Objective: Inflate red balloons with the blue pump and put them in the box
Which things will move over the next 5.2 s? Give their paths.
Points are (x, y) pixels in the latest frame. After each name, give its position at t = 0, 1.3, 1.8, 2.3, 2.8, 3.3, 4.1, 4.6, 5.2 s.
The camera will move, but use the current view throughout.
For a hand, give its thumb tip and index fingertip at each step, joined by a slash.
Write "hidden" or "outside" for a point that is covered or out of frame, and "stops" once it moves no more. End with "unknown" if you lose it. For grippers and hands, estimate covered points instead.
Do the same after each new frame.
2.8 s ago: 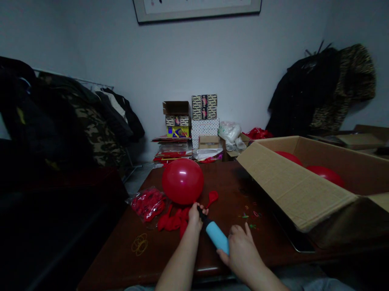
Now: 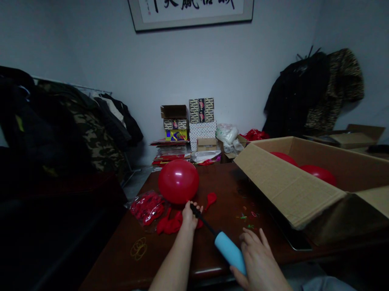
inflated red balloon: (179, 182) (181, 181) (180, 182) (178, 182) (183, 182) (184, 183) (187, 183) (180, 182) (188, 185)
blue hand pump: (230, 251) (222, 247) (233, 259) (222, 244) (212, 230) (223, 255) (233, 236) (233, 262) (230, 254)
left hand: (191, 201)/(191, 203) (190, 201)/(191, 203) (191, 201)/(192, 203) (191, 199)/(192, 202) (196, 201)/(196, 204) (199, 201)/(200, 205) (198, 200)/(199, 202) (188, 198)/(189, 200) (191, 201)/(193, 205)
right hand: (233, 266)/(237, 248) (225, 259)/(230, 244) (237, 276)/(240, 257) (223, 252)/(230, 241) (211, 237)/(219, 227) (201, 219)/(208, 205) (204, 212)/(205, 203) (214, 219)/(216, 217) (210, 219)/(214, 214)

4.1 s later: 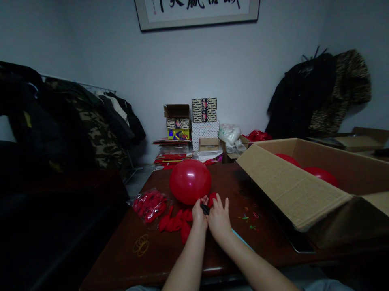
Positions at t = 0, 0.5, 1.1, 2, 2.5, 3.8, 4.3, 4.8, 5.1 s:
inflated red balloon: (190, 182) (183, 180) (192, 184) (189, 177) (187, 184) (213, 180) stops
blue hand pump: (236, 236) (236, 261) (232, 254) (242, 239) stops
left hand: (201, 199)/(202, 201) (191, 196)/(192, 199) (194, 200)/(196, 204) (194, 199)/(193, 205) (195, 199)/(197, 199) (225, 198)/(226, 201) (227, 202)/(228, 204) stops
right hand: (207, 211)/(208, 202) (216, 219)/(219, 217) (212, 218)/(216, 213) (197, 195)/(194, 194) (200, 197)/(201, 198) (251, 204)/(245, 200) (250, 211)/(247, 212) (250, 205)/(247, 207) (245, 204)/(245, 201)

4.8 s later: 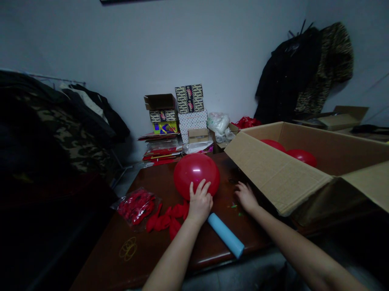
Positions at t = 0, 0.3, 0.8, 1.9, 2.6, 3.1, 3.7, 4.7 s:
inflated red balloon: (196, 177) (196, 177) (192, 178) (183, 184) (192, 168) (198, 182) (194, 181) (196, 171)
left hand: (211, 198)/(212, 199) (212, 198)/(213, 199) (208, 197)/(209, 197) (177, 192)/(182, 193) (174, 189)/(178, 190) (182, 196)/(187, 196) (179, 194)/(186, 193) (175, 193)/(177, 189)
right hand: (237, 194)/(234, 197) (233, 194)/(232, 191) (225, 191)/(225, 192) (182, 188)/(182, 187) (188, 212)/(192, 211) (184, 182)/(175, 177) (184, 197)/(179, 190) (182, 190)/(182, 191)

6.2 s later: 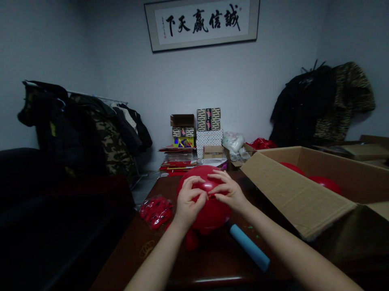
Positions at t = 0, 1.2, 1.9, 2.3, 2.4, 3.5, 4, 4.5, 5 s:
inflated red balloon: (205, 200) (210, 203) (214, 220) (218, 220) (208, 210) (208, 202) (209, 207) (211, 209) (204, 209)
thin twist tie: (209, 195) hidden hidden (212, 192) (212, 192) (210, 188) (216, 194) (213, 185) (211, 184)
left hand: (203, 192)/(208, 197) (207, 199)/(212, 194) (207, 195)/(213, 192) (205, 195)/(211, 193) (206, 194)/(211, 192) (208, 197)/(215, 191) (207, 196)/(212, 193) (207, 192)/(211, 190) (208, 192)/(211, 190)
right hand: (213, 194)/(210, 193) (210, 198)/(208, 197) (211, 192)/(208, 193) (218, 189)/(218, 191) (217, 191)/(218, 193) (213, 188)/(212, 190) (222, 197)/(227, 198) (218, 178)/(221, 181) (215, 176)/(213, 184)

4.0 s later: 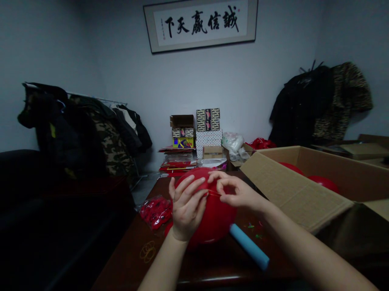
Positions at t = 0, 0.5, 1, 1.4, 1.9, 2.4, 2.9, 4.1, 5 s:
inflated red balloon: (207, 207) (209, 209) (203, 209) (203, 210) (204, 205) (207, 197) (211, 208) (209, 208) (209, 215)
thin twist tie: (214, 194) (211, 185) (209, 184) (211, 184) (210, 183) (210, 182) hidden hidden (204, 194)
right hand: (219, 197)/(225, 198) (216, 179)/(219, 181) (213, 177)/(211, 184) (214, 177)/(212, 183) (212, 179)/(209, 177) (210, 184)/(210, 176) (209, 195)/(205, 183) (206, 197)/(204, 197) (208, 196)/(205, 195)

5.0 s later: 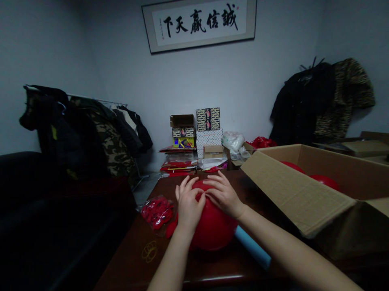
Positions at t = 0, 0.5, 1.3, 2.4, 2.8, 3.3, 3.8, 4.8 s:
inflated red balloon: (211, 215) (211, 217) (210, 220) (205, 213) (210, 220) (209, 220) (201, 209) (204, 200)

